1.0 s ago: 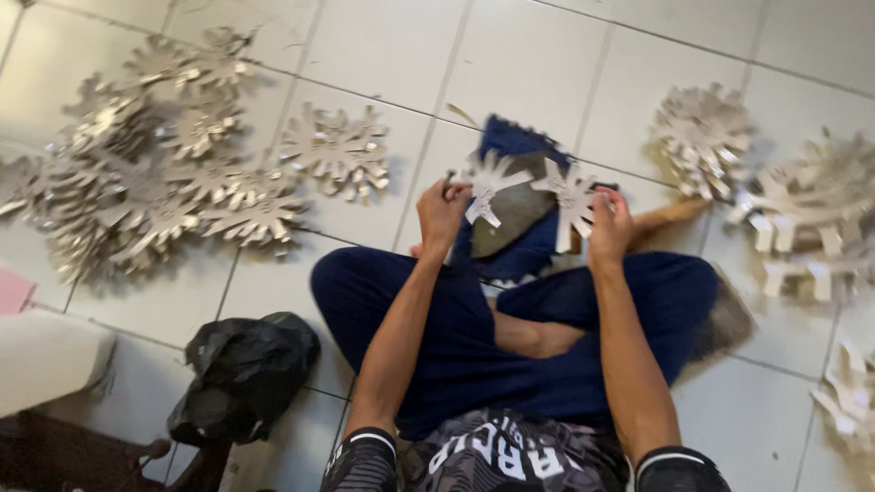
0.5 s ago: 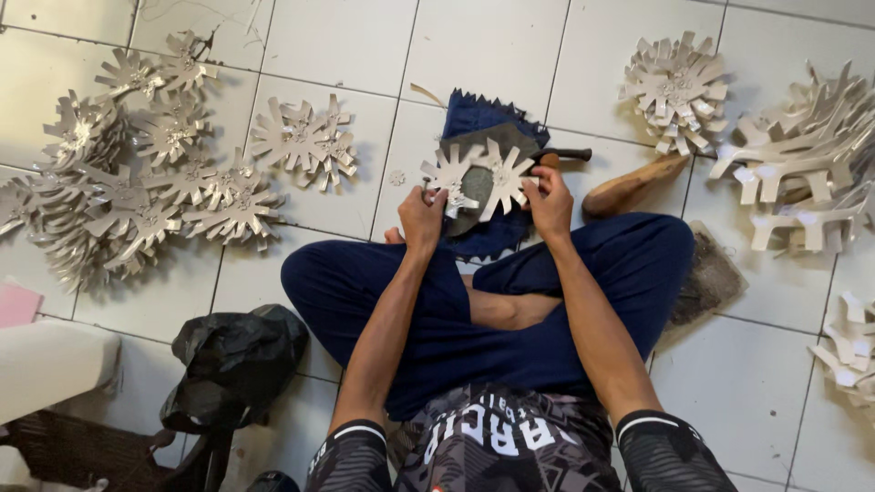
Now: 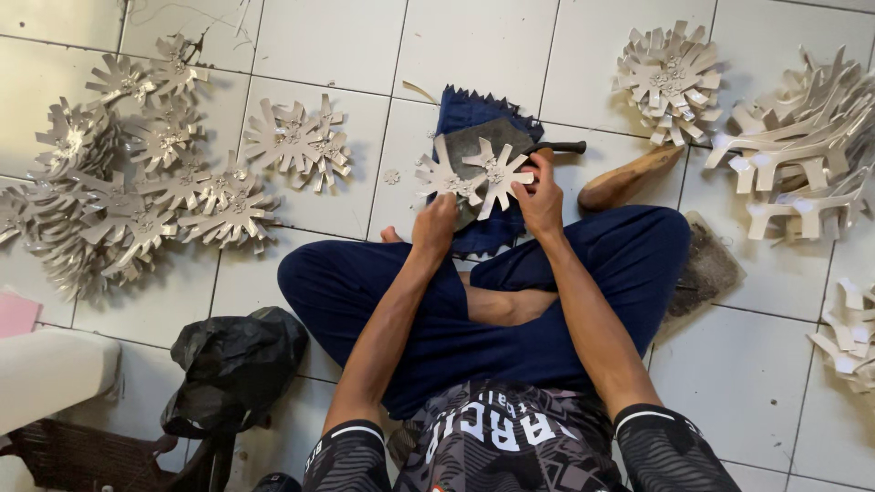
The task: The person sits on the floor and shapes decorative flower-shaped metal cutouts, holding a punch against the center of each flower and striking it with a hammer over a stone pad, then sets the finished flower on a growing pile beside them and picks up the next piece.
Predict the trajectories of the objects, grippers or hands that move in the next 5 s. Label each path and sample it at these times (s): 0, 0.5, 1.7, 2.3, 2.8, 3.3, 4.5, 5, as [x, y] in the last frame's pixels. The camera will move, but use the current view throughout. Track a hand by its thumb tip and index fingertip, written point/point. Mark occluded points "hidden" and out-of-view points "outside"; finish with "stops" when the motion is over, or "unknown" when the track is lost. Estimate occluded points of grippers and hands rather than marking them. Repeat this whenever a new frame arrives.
hammer with wooden handle: [545, 156] [544, 166] [540, 170] [534, 193] [529, 199] [520, 211] [526, 198] [553, 174]
small metal punch: hidden hidden [445, 178] [461, 179] [462, 178] [477, 190] [467, 146] [475, 151]
pale flower-shaped cutout: [447, 178] [451, 185] [464, 186] [463, 179] [459, 173] [460, 179] [473, 180] [465, 175]
left hand: [458, 201]/[453, 201] [438, 188]/[427, 191] [454, 184]/[454, 176] [457, 188]/[463, 178] [461, 186]/[466, 176] [474, 198]/[478, 186] [471, 153]/[473, 147] [468, 166]/[476, 145]
right hand: [510, 178]/[531, 147] [528, 172]/[549, 145] [525, 176]/[540, 173] [524, 220]/[525, 225] [515, 220]/[521, 232] [510, 226]/[520, 231] [519, 221]/[527, 222] [511, 191]/[517, 183]

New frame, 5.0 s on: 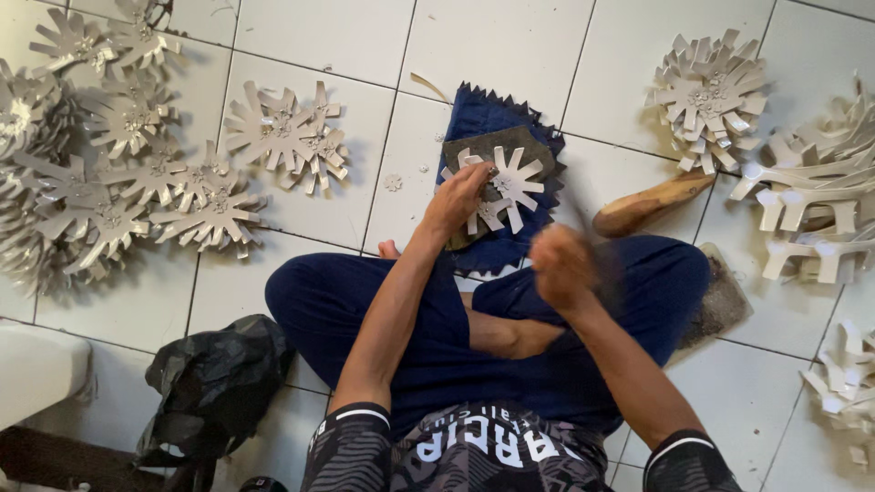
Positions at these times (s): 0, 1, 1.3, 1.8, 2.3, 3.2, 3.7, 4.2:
hammer with wooden handle: [585, 239] [613, 259] [571, 204] [597, 204] [652, 249] [577, 170] [544, 171] [544, 171]
small metal punch: [489, 169] [509, 179] [487, 164] [471, 157] [663, 64] [210, 245] [220, 133] [178, 126]
pale flower-shaped cutout: [510, 183] [510, 183] [510, 183] [506, 178] [716, 73] stops
pale flower-shaped cutout: hidden hidden hidden hidden hidden [257, 138] [225, 124] [208, 106]
pale flower-shaped cutout: hidden hidden hidden hidden hidden [286, 147] [265, 134] [324, 124]
left hand: [480, 185]/[491, 164] [507, 202]/[510, 180] [490, 171]/[489, 162] [482, 162]/[464, 166] [716, 84]/[670, 72] [237, 231]/[233, 226] [232, 134]/[213, 133] [191, 110]/[199, 129]
right hand: [532, 241]/[538, 230] [556, 260]/[560, 247] [551, 224]/[555, 236] [569, 211]/[567, 238] [618, 259]/[604, 267] [566, 176]/[594, 152] [293, 155]/[318, 143] [348, 111]/[365, 114]

